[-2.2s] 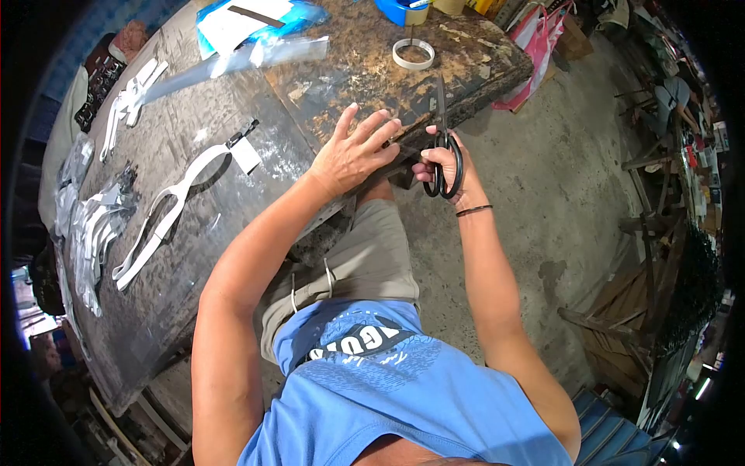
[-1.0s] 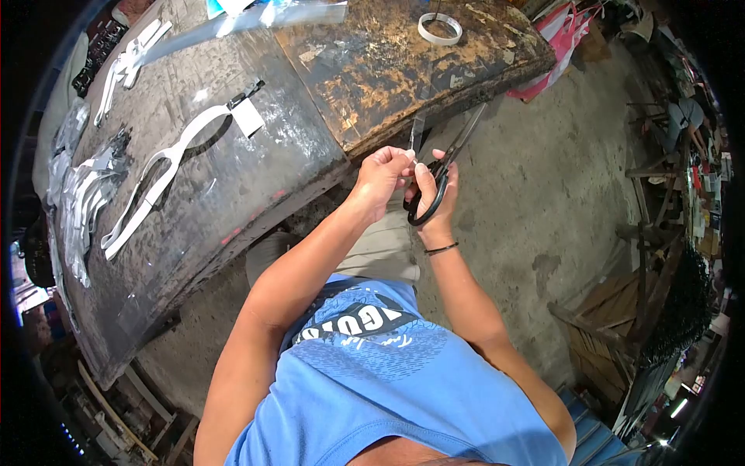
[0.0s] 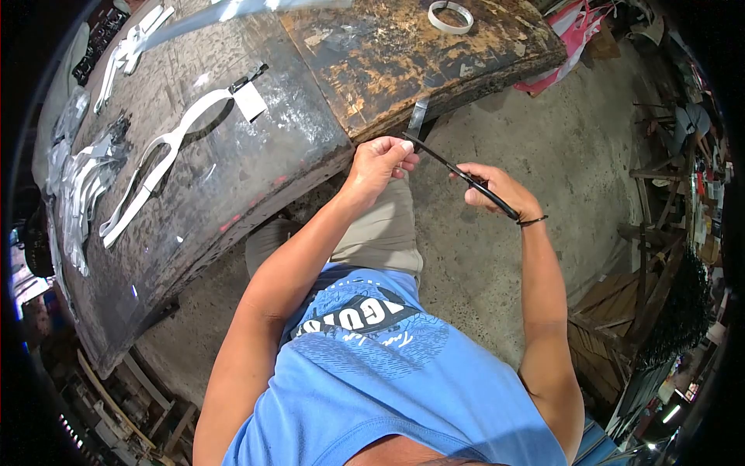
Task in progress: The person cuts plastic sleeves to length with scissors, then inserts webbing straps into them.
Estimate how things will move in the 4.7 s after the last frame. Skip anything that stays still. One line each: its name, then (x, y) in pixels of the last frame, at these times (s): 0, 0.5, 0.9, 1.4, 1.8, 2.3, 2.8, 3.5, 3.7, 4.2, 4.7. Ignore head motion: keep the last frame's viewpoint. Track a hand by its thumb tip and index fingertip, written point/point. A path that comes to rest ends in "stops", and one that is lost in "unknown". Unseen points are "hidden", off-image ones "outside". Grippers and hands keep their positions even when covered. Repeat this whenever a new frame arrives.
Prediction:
black scissors: (468, 179) (468, 185) (470, 207) (475, 204) (475, 204) (479, 204) (482, 206) (520, 188) (517, 188) (513, 186) (503, 109)
narrow clear plastic strip: (417, 120) (426, 119) hidden hidden hidden hidden hidden hidden hidden hidden (453, 92)
left hand: (408, 143)/(409, 150) (391, 169)/(390, 171) (367, 223)/(371, 217) (368, 218)/(368, 212) (368, 226)/(371, 220) (373, 238)/(372, 225) (362, 235)/(365, 220) (471, 122)/(473, 106) (479, 100)/(476, 82) (475, 106)/(476, 99) (429, 102)/(444, 94)
right hand: (463, 198)/(457, 179) (466, 209)/(459, 185) (469, 226)/(460, 206) (471, 222)/(466, 202) (469, 222)/(467, 202) (472, 221)/(469, 203) (477, 220)/(473, 204) (512, 196)/(507, 177) (508, 197)/(504, 179) (506, 192)/(501, 176) (498, 106)/(492, 99)

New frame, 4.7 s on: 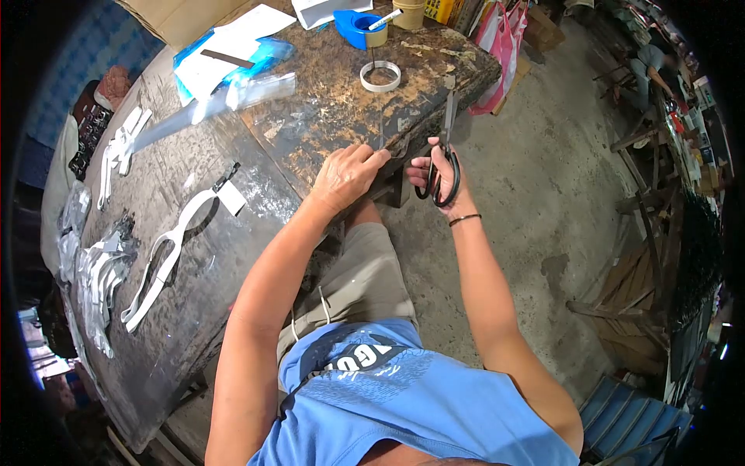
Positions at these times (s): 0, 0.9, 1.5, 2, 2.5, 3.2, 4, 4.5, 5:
black scissors: (443, 148) (427, 146) (407, 185) (435, 198) (441, 211) (441, 211) (465, 95) (432, 87) (441, 87)
narrow clear plastic strip: (396, 148) (383, 156) (379, 167) (380, 176) (373, 180) (371, 184) hidden hidden hidden
left hand: (374, 165)/(384, 155) (372, 176)/(358, 153) (374, 177)/(384, 191) (379, 193)/(383, 199) (370, 195)/(377, 201) (368, 198)/(374, 204) (345, 239)/(350, 245) (339, 243)/(345, 248) (339, 263)/(344, 275)
right hand: (436, 147)/(432, 142) (395, 168)/(408, 133) (388, 194)/(387, 166) (408, 217)/(418, 179) (433, 227)/(425, 213) (432, 234)/(422, 209) (446, 103)/(458, 75) (417, 107)/(415, 95) (358, 263)/(347, 258)

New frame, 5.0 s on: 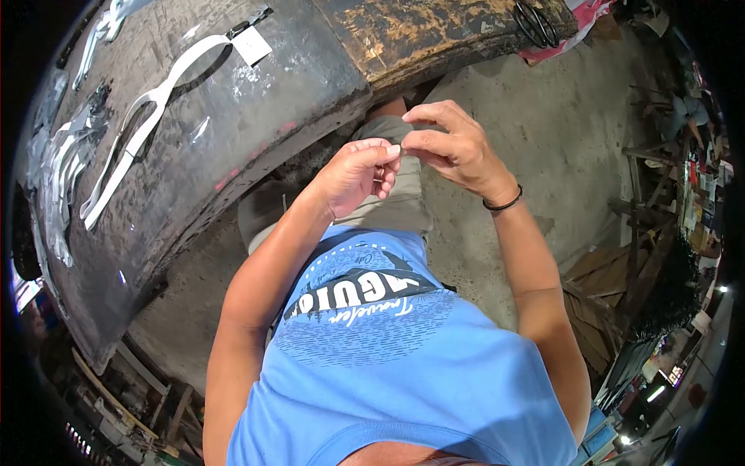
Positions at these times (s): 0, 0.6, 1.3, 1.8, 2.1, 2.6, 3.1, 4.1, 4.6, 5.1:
white Y-shaped webbing strap with tag: (162, 94) (162, 94) (162, 94) (162, 94) (162, 94) (162, 94) (162, 94) (162, 94) (186, 97) (137, 120)
clear plastic sleeve: (189, 149) (189, 149) (189, 149) (189, 149) (188, 193) (177, 197) (167, 200) (167, 187) (166, 264) (151, 245)
left hand: (392, 145)/(392, 161) (295, 173)/(307, 183) (284, 201)/(287, 201) (175, 156)/(159, 149) (216, 145)/(196, 135) (182, 158)/(170, 157) (141, 165)/(143, 164) (84, 235)/(88, 234) (103, 324)/(104, 322) (87, 296)/(90, 290)
right hand: (415, 151)/(411, 141) (418, 183)/(425, 186) (424, 175)/(439, 173) (241, 94)/(244, 89) (225, 124)/(231, 100) (185, 127)/(192, 118) (140, 151)/(139, 141) (85, 180)/(91, 175) (92, 224)/(95, 210) (78, 245)/(76, 243)

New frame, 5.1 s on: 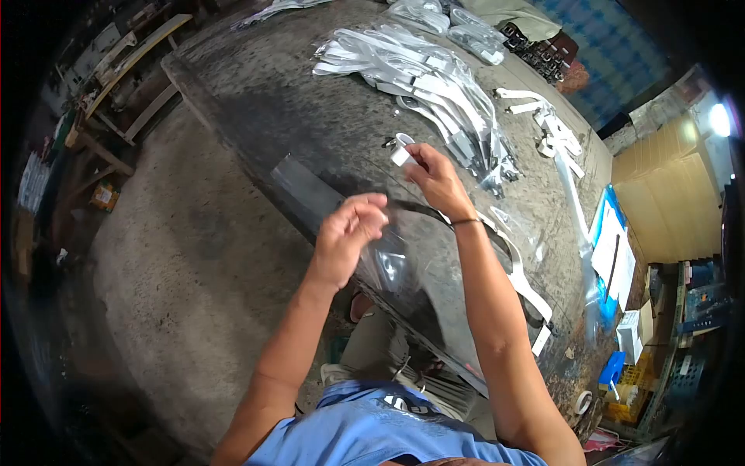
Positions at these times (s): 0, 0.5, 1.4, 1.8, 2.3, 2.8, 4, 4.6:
white Y-shaped webbing strap with tag: (495, 239) (506, 253) (509, 258) (509, 273) (514, 275) (511, 273) (470, 255) (474, 258)
clear plastic sleeve: (367, 245) (384, 224) (378, 227) (343, 197) (338, 197) (337, 202) (354, 207) (367, 222)
left hand: (377, 216)/(382, 220) (446, 231)/(443, 233) (454, 265)/(451, 261) (437, 240)/(429, 237) (442, 243)/(431, 233) (443, 252)/(430, 241) (453, 255)/(450, 242) (462, 257)/(453, 251)
right hand: (406, 168)/(403, 157) (467, 242)/(461, 219) (468, 260)/(466, 240) (493, 264)/(494, 248) (496, 271)/(495, 256) (487, 269)/(485, 254) (475, 259)/(478, 243) (480, 259)/(478, 246)

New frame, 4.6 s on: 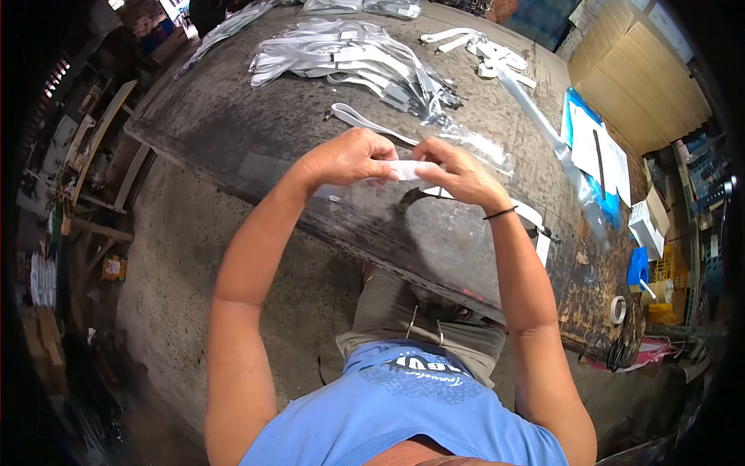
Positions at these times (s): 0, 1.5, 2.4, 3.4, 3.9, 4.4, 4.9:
white Y-shaped webbing strap with tag: (448, 192) (446, 191) (441, 189) (467, 191) (464, 189) (469, 195) (433, 191)
clear plastic sleeve: (326, 186) (374, 158) (372, 145) (332, 162) (333, 174) (341, 165) (361, 173)
left hand: (396, 175)/(390, 174) (285, 116)/(283, 83) (219, 170)/(195, 172) (329, 161)/(324, 162) (367, 179)/(363, 180) (390, 186)/(387, 186) (399, 167)/(398, 160)
right hand: (418, 172)/(417, 164) (395, 151)/(402, 156) (406, 144)/(405, 149) (378, 162)/(379, 162) (394, 177)/(399, 176) (415, 188)/(420, 188) (444, 193)/(447, 191)

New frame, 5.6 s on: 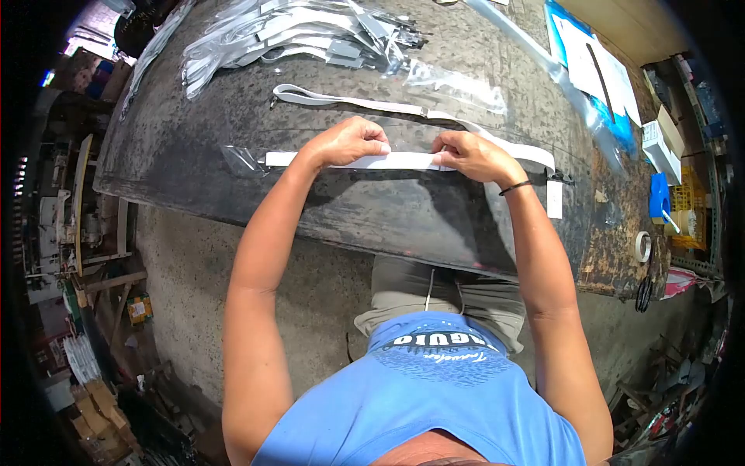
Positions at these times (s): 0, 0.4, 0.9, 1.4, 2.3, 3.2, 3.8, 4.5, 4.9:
white Y-shaped webbing strap with tag: (419, 161) (421, 160) (430, 160) (444, 167) (480, 192) (493, 200) (486, 200) (476, 198) (478, 201)
clear plastic sleeve: (338, 160) (340, 159) (350, 158) (352, 161) (396, 185) (415, 190) (408, 187) (402, 189) (394, 189)
clear plastic sleeve: (456, 86) (456, 86) (456, 86) (456, 86) (456, 86) (456, 86) (456, 86) (456, 86) (470, 93)
left hand: (386, 150)/(382, 153) (409, 151)/(402, 153) (416, 146)/(410, 150) (436, 154)/(425, 157) (477, 187)/(467, 188) (521, 194)/(508, 190) (357, 179)/(348, 156) (337, 179)/(312, 152) (335, 182)/(315, 158)
right hand: (438, 160)/(441, 157) (435, 157)/(433, 154) (453, 158)/(450, 144) (517, 161)/(520, 140) (521, 193)/(525, 185) (539, 193)/(533, 191) (532, 201)/(537, 191) (537, 125)/(538, 119) (531, 108)/(531, 105)

